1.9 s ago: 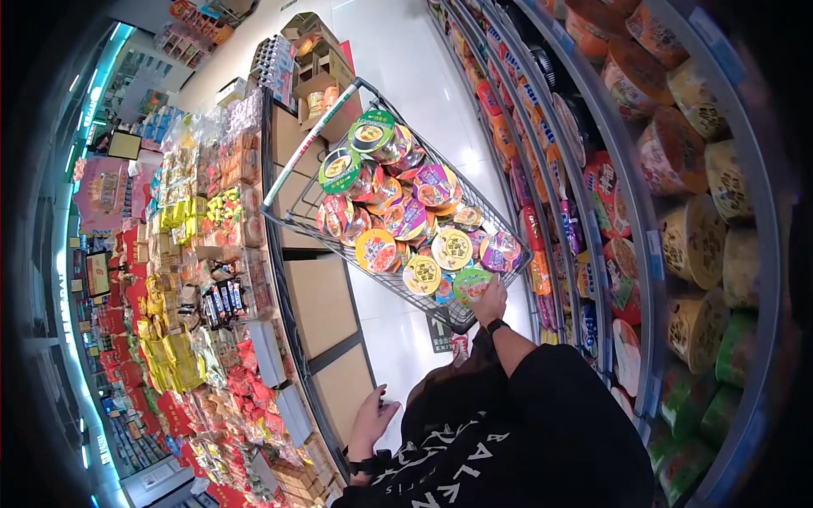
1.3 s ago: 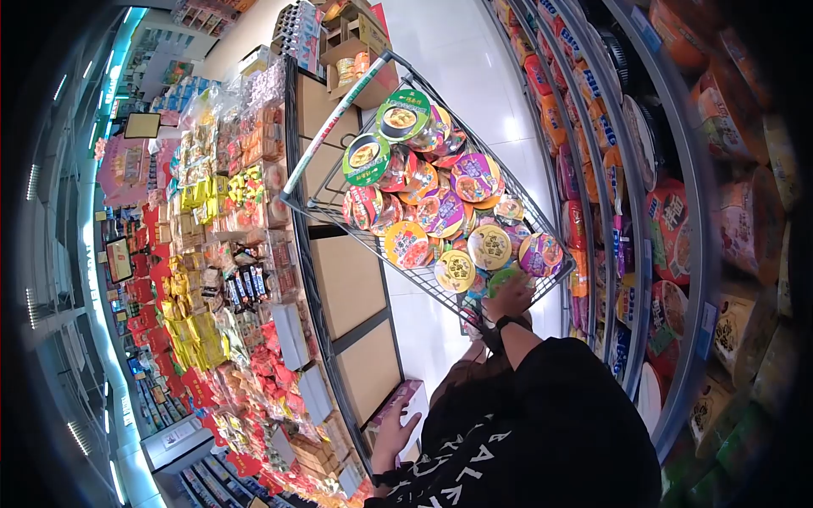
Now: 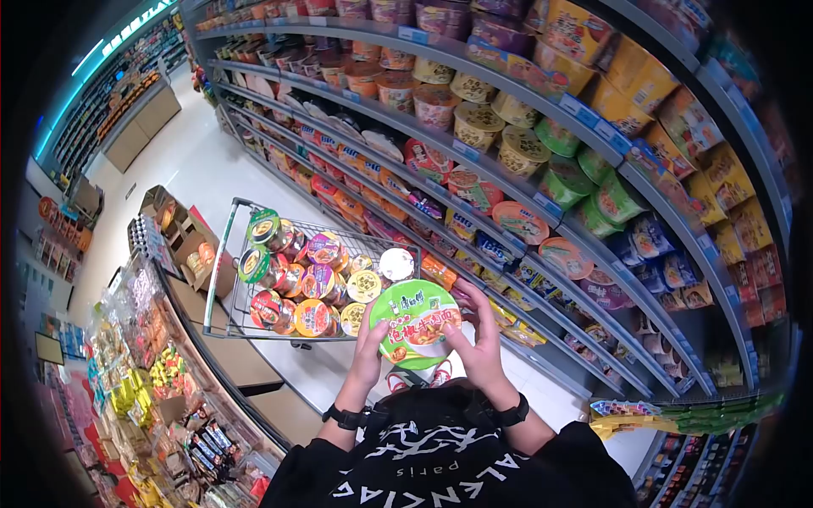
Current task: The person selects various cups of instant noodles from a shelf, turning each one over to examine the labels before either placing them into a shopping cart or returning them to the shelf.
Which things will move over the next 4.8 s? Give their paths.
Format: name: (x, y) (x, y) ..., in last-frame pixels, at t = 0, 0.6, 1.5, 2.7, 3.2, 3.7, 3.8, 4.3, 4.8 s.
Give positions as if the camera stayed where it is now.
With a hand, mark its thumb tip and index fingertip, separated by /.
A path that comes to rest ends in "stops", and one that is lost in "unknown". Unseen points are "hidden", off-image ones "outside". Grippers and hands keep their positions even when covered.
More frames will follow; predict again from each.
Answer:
green noodle cup: (414, 324) (455, 328) (473, 322) (473, 318) (460, 333) (472, 335) (461, 328) (488, 317) (511, 295)
left hand: (382, 324)/(386, 300) (470, 389)/(436, 300) (485, 368)/(444, 293) (481, 348)/(440, 293) (447, 352)/(443, 303) (473, 349)/(455, 300) (460, 343)/(452, 301) (501, 366)/(459, 294) (509, 350)/(496, 301)
right hand: (444, 327)/(461, 284) (503, 334)/(483, 308) (528, 307)/(510, 308) (509, 355)/(523, 290) (501, 377)/(540, 300) (501, 377)/(531, 316) (499, 381)/(537, 318) (493, 379)/(543, 289) (515, 350)/(570, 277)

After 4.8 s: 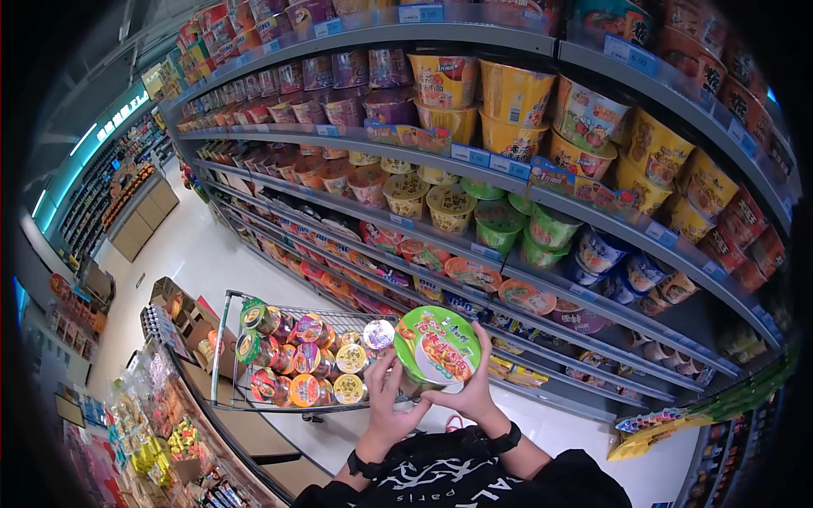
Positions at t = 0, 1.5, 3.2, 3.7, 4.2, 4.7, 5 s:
green noodle cup: (436, 348) (494, 209) stops
yellow noodle cup: (349, 389) (349, 389) hidden (384, 404) (397, 437) (387, 472) (396, 485)
left hand: (432, 398)/(396, 356) (388, 391)/(378, 373) unknown
right hand: (422, 397)/(475, 322) (494, 220)/(513, 199) unknown

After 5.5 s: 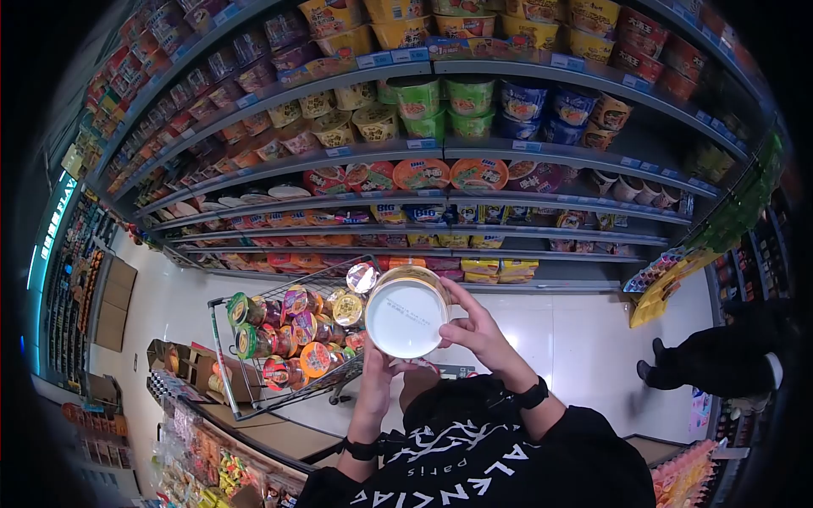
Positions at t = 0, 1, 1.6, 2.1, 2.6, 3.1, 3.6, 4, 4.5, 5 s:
yellow noodle cup: (409, 312) (425, 325) (415, 293) (356, 281) (354, 207) (348, 113) (361, 115) (364, 106) stops
left hand: (370, 347)/(388, 325) (412, 351)/(385, 329) (396, 339)/(373, 314) (368, 317)/(307, 276) (317, 294)/(282, 262) (276, 315)/(267, 308) (288, 326)/(278, 323) (300, 308)/(287, 304) (354, 309)/(330, 299) (355, 301)/(330, 297)
right hand: (437, 333)/(445, 278) (463, 303)/(444, 311) (444, 311)/(445, 261) (377, 337)/(381, 254) (340, 242)/(341, 187) (324, 139)/(328, 104) (343, 118)/(347, 95) (352, 106)/(351, 92) (367, 206)/(360, 199) (381, 230)/(380, 224)

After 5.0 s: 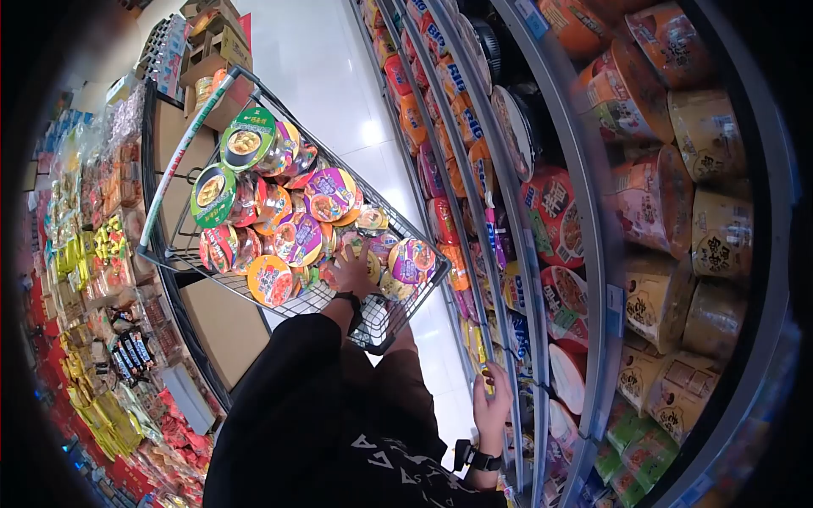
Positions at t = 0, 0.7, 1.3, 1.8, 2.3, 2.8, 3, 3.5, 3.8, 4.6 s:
yellow noodle cup: (360, 264) (386, 390) (382, 489) outside outside outside outside outside outside outside
left hand: (375, 289)/(364, 243) (373, 430)/(390, 360) outside/(371, 505) outside outside outside outside outside outside outside
right hand: (479, 379)/(489, 364) (361, 432)/(416, 404) outside/(444, 491) outside/(401, 507) outside outside outside outside/(423, 493) outside/(450, 487) outside

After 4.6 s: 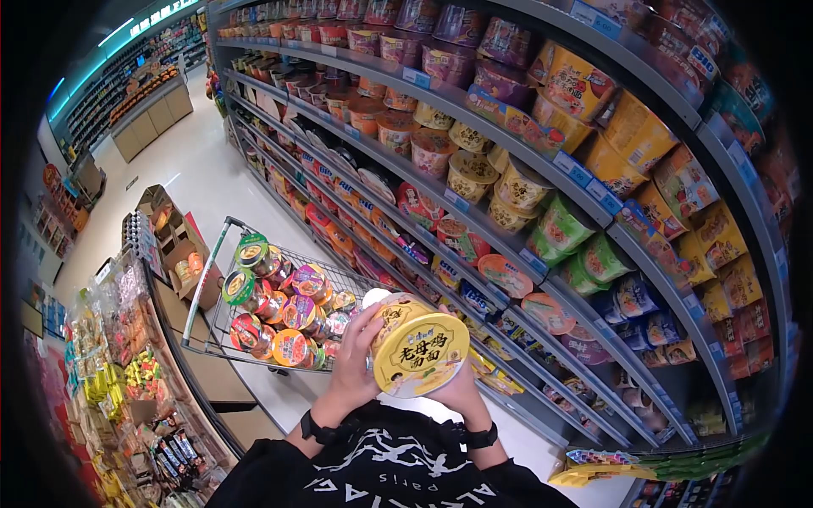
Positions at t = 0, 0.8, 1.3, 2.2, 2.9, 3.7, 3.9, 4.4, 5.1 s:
yellow noodle cup: (417, 348) (448, 359) (395, 366) (450, 247) (478, 164) (482, 153) stops
left hand: (406, 370)/(381, 316) (420, 424)/(414, 403) (401, 402)/(371, 337) (359, 340)/(349, 304) (253, 324)/(224, 301) (268, 337)/(246, 322) (279, 339)/(259, 322) (310, 344)/(290, 323) (311, 357)/(300, 353)
right hand: (407, 390)/(442, 319) (492, 366)/(448, 338) (407, 417)/(433, 322) (412, 275)/(485, 237) (443, 157)/(502, 157) (429, 184)/(446, 162) (403, 252)/(402, 232) (466, 364)/(470, 359) (404, 300)/(402, 290)

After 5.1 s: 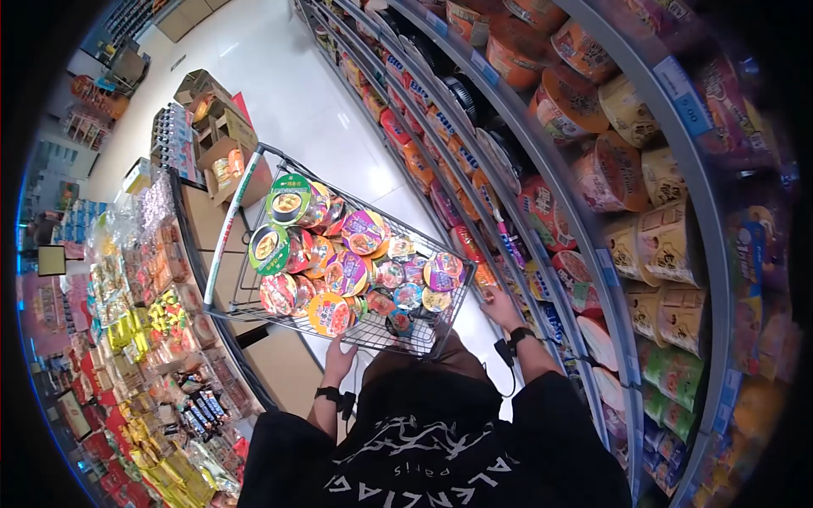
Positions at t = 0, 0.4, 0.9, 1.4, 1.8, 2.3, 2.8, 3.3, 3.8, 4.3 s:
purple noodle cup: (443, 272) (436, 270) (438, 283) (431, 277) (386, 292) (368, 330) (386, 354) (380, 379) (390, 371) (412, 353)
left hand: (357, 347)/(344, 335) (369, 394)/(356, 387) (395, 417)/(383, 411) (391, 412)/(376, 405) (381, 375)/(350, 348) (335, 354)/(342, 304) (346, 417)/(353, 360) (357, 454)/(323, 370) (328, 386)/(363, 357) (362, 400)/(381, 328)
right hand: (481, 308)/(483, 291) (447, 279)/(430, 257) (437, 267)/(430, 262) (434, 283)/(431, 282) (418, 306)/(422, 301) (398, 378)/(410, 348) (355, 434)/(413, 374) (362, 448)/(419, 400) (377, 468)/(442, 403) (393, 453)/(421, 431)

